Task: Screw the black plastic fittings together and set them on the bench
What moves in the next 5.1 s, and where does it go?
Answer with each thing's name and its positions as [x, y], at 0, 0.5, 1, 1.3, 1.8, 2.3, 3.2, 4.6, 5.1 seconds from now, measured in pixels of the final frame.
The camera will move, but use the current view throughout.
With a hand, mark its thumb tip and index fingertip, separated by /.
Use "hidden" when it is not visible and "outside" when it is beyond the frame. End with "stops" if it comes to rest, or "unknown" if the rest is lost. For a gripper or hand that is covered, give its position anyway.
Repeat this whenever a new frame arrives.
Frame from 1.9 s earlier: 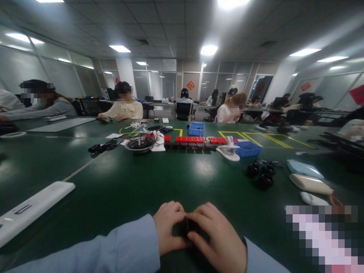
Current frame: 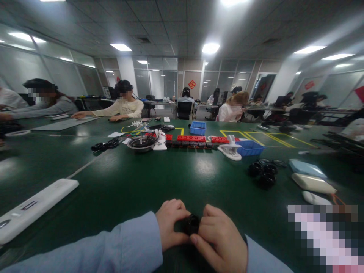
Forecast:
right hand: [193, 232]/[202, 252] [193, 226]/[189, 218] [193, 230]/[188, 223] [194, 230]/[187, 219] [193, 232]/[186, 222] [188, 238]/[185, 225] [188, 254]/[192, 264] [194, 229]/[187, 221] [194, 229]/[187, 222]

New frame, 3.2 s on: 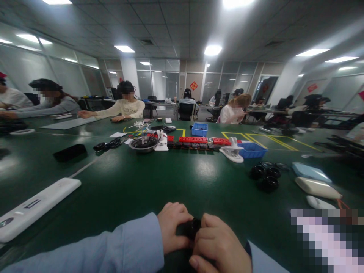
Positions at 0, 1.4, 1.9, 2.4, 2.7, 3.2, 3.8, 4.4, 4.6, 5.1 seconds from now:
black plastic fitting: [194, 227] [193, 227] [192, 227] [191, 231] [192, 237] [194, 228] [195, 227] [191, 228] stops
left hand: [192, 244]/[193, 229] [195, 247]/[190, 228] [196, 246]/[191, 228] [195, 246]/[191, 228] [193, 247]/[192, 230] [190, 243]/[194, 228] [195, 251]/[194, 225] stops
right hand: [191, 258]/[194, 268] [196, 232]/[189, 223] [196, 232]/[189, 225] [193, 240]/[185, 228] [189, 255]/[180, 233] [192, 253]/[194, 262] [201, 213]/[197, 213] [193, 236]/[186, 219] [193, 237]/[186, 220] [192, 240]/[184, 221]

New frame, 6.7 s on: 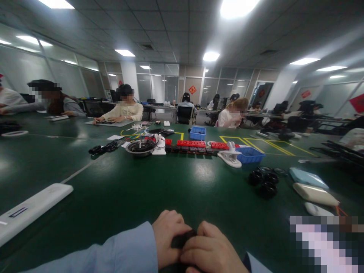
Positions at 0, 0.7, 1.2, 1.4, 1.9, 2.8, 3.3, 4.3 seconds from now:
black plastic fitting: [188, 237] [193, 240] [189, 240] [187, 240] [187, 240] [188, 239] [186, 240] [193, 244]
left hand: [190, 258]/[190, 241] [192, 267]/[191, 237] [194, 266]/[187, 241] [194, 265]/[185, 242] [194, 263]/[184, 241] [191, 270]/[181, 243] [191, 268]/[182, 243] [182, 246]/[181, 194]
right hand: outside/[179, 266] [196, 226]/[192, 224] [191, 249]/[185, 236] [191, 249]/[184, 236] [190, 252]/[183, 236] [191, 248]/[185, 235] [191, 249]/[183, 236] [209, 226]/[213, 244]

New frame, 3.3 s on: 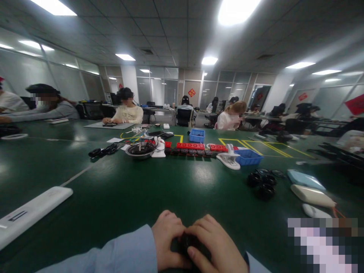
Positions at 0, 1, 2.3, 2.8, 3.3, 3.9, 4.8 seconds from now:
left hand: [190, 271]/[182, 246] [181, 248]/[180, 196] [174, 220]/[174, 197] unknown
right hand: [190, 251]/[183, 238] [208, 227]/[212, 245] [208, 215]/[202, 226] [210, 212]/[203, 223] [210, 209]/[203, 219] [204, 207]/[197, 218] [201, 211]/[196, 219]

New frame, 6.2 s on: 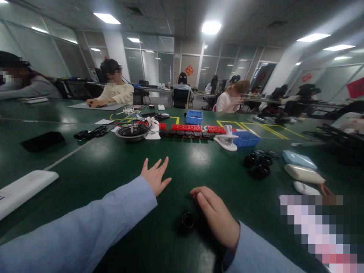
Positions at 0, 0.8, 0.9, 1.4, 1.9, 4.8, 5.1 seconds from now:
black plastic fitting: [187, 223] [182, 218] [182, 219] [184, 219] [176, 229] [187, 219] [189, 220]
left hand: [169, 177]/[168, 158] [183, 236]/[184, 214] [184, 233]/[184, 216] [183, 227]/[179, 220] [182, 230]/[180, 222] [188, 242]/[185, 214] [189, 241]/[185, 216]
right hand: [196, 192]/[189, 196] [181, 228]/[183, 215] [182, 227]/[183, 213] [181, 230]/[184, 215] [179, 243]/[173, 225] unknown

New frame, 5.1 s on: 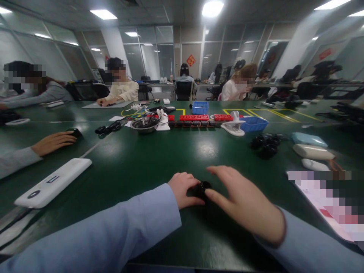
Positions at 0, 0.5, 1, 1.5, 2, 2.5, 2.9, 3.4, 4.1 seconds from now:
black plastic fitting: [203, 190] [201, 182] stops
left hand: [205, 204]/[200, 188] [208, 192]/[199, 183] [204, 192]/[200, 184] [202, 192]/[201, 185] [206, 196]/[202, 183] stops
right hand: [209, 189]/[208, 173] [206, 187]/[200, 178] [208, 183]/[196, 177] [207, 194]/[204, 200] [206, 179]/[202, 164] [207, 184]/[200, 178] stops

